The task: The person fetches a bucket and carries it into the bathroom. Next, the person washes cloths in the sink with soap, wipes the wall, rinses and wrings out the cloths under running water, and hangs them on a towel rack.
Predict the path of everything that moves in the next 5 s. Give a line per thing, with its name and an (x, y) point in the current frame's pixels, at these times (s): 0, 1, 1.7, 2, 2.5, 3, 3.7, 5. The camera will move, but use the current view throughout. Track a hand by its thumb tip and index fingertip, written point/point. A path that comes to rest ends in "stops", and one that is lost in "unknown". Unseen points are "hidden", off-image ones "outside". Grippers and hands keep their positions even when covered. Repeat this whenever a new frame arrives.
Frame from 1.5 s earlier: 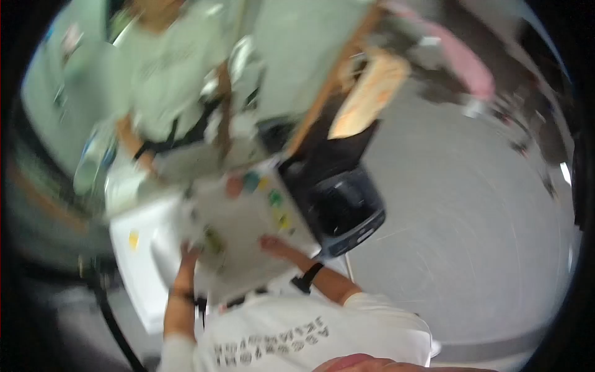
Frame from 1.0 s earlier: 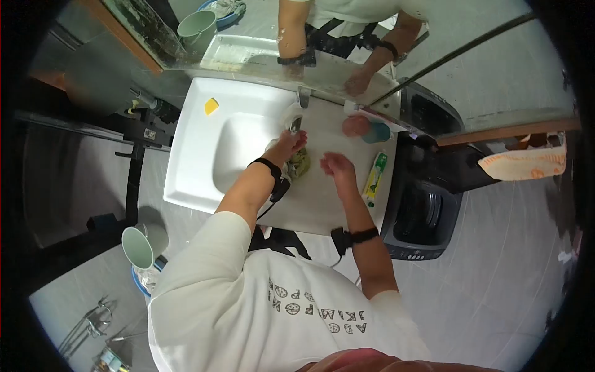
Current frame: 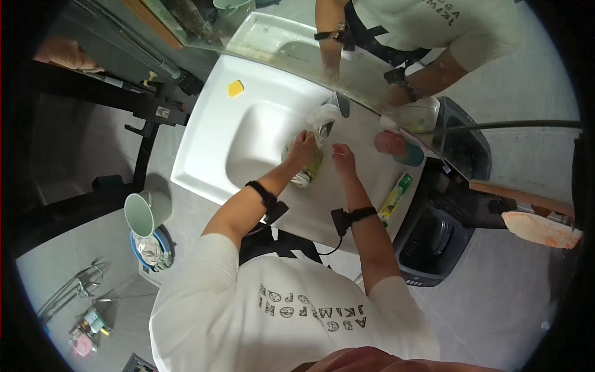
green cloth: (313, 162) (317, 158) (290, 146) (296, 141) (289, 97) (238, 82) (241, 97) (298, 144)
yellow soap bar: (235, 88) (235, 88) (235, 88) (235, 88) (243, 116) (268, 158) stops
left hand: (314, 139)/(313, 137) (310, 145)/(318, 148) (270, 134)/(265, 128) (255, 110)/(246, 95) (242, 102)/(233, 93) (214, 158)/(209, 145) (166, 213)/(166, 207) (267, 143)/(267, 143)
right hand: (332, 150)/(332, 145) (320, 136)/(321, 144) (322, 151)/(328, 153) (294, 138)/(293, 132) (268, 91)/(275, 78) (215, 99)/(212, 83) (227, 105)/(224, 95) (321, 147)/(325, 145)

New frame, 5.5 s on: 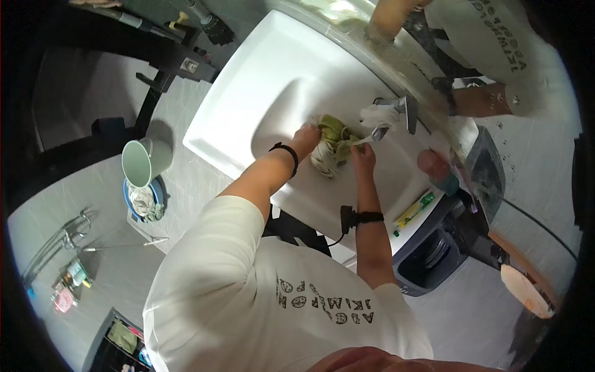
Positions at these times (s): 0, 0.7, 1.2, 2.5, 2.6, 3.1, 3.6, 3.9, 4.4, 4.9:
green cloth: (336, 133) (331, 136) (331, 132) hidden hidden hidden hidden hidden (358, 154) (358, 154)
yellow soap bar: hidden hidden hidden (153, 337) (147, 334) (133, 330) (118, 320) (115, 313) stops
left hand: (308, 145)/(314, 135) (293, 176)/(292, 173) (299, 199)/(302, 190) (153, 334)/(149, 332) (147, 331)/(143, 329) (132, 329)/(132, 328) (118, 318)/(118, 319) (118, 316)/(118, 317) (99, 293)/(101, 292) (97, 266)/(103, 270)
right hand: (352, 146)/(356, 142) (354, 144)/(359, 139) (331, 153)/(342, 138) (139, 273)/(138, 268) (129, 268)/(129, 264) (94, 256)/(94, 255) (103, 266)/(103, 264) (106, 268)/(107, 265) (157, 293)/(157, 290) (243, 312)/(242, 308)

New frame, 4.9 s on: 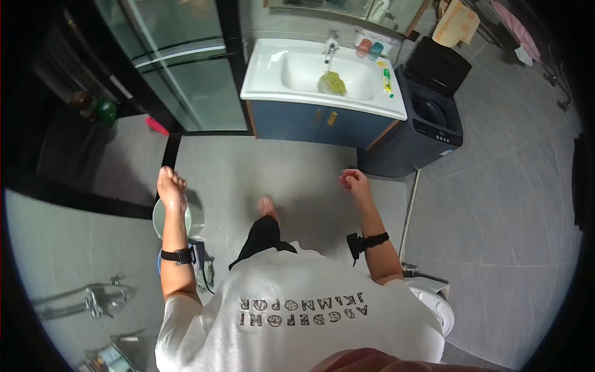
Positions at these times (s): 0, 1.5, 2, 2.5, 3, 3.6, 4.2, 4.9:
thin yellow soap bar: (381, 64) hidden (322, 75) (179, 240) outside outside stops
left hand: (162, 168)/(169, 177) (265, 77)/(266, 74) (264, 281)/(259, 282) outside outside outside outside outside
right hand: (347, 176)/(344, 172) (370, 67)/(370, 68) (313, 68)/(316, 72) (170, 239)/(172, 242) outside outside (113, 279)/(109, 274) (155, 260)/(160, 257)

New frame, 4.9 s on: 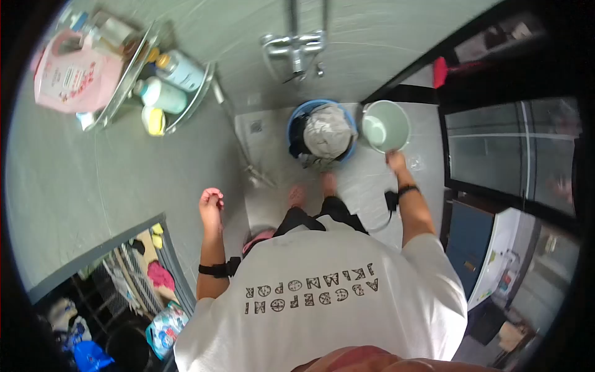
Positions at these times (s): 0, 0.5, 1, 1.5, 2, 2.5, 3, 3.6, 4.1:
green cloth: (492, 264) (492, 264) (492, 264) (492, 264) (492, 264) (492, 264) (490, 254) (494, 251) (488, 246)
left hand: (217, 195)/(218, 193) (412, 170)/(404, 182) (503, 260)/(506, 262) (509, 258)/(510, 259) (501, 257)/(500, 258) (502, 255)/(498, 251) (493, 250)/(490, 249) (499, 256)/(495, 257) (500, 247)/(498, 244)
right hand: (386, 152)/(387, 157) (426, 293)/(424, 292) (473, 308)/(474, 306) (501, 282)/(502, 280) (503, 257)/(503, 255) (501, 255)/(498, 252) (492, 253)/(494, 253) (501, 254)/(497, 254) (486, 254)/(485, 254)

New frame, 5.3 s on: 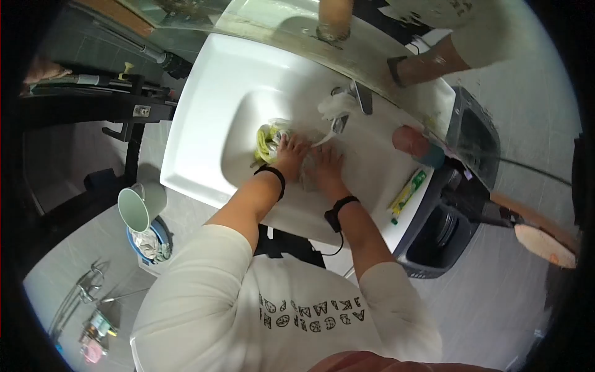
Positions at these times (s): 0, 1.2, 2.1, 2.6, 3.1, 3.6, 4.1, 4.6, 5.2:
green cloth: (267, 144) (267, 144) (267, 144) (267, 144) (267, 144) (267, 144) (267, 144) (267, 144) (291, 171)
pale grey cloth with dark stripes: (307, 163) (312, 157) (325, 184) (282, 157) (298, 152) (299, 146) (304, 150) (320, 176) (294, 136)
left hand: (301, 171)/(308, 143) (308, 143)/(314, 146) (320, 165)/(311, 176) (267, 130)/(274, 110) (289, 145)/(286, 127) (302, 137)/(308, 139) (314, 147)/(323, 148) (338, 168)/(340, 156) (285, 145)/(293, 137)
right hand: (310, 168)/(315, 146) (322, 148)/(321, 153) (362, 176)/(346, 158) (310, 176)/(314, 160) (323, 170)/(329, 163) (300, 162)/(306, 153) (308, 153)/(314, 155) (345, 148)/(331, 145) (307, 170)/(314, 160)

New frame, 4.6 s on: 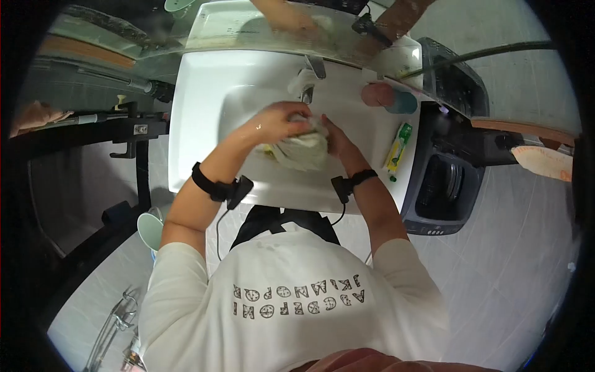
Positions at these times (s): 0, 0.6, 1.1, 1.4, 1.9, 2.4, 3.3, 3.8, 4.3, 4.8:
green cloth: (267, 149) (284, 153) (284, 143) (288, 139) (305, 150) (292, 149) (303, 125) (311, 124) (287, 113) (299, 125)
pale grey cloth with dark stripes: (301, 146) (276, 122) stops
left hand: (305, 129)/(306, 120) (269, 131)/(275, 122) (279, 132)/(287, 137) (286, 129)/(298, 132) (285, 136)/(292, 140) (276, 135)/(272, 140) (294, 110)/(295, 113) (299, 106)/(298, 106) (285, 108)/(292, 107) (293, 113)/(302, 114)
right hand: (322, 119)/(311, 120) (295, 148)/(301, 139) (274, 151)/(276, 145) (268, 141)/(275, 141) (328, 131)/(341, 125) (301, 145)/(307, 140) (317, 102)/(322, 107) (333, 86)/(326, 97) (278, 119)/(286, 115) (295, 104)/(305, 104)

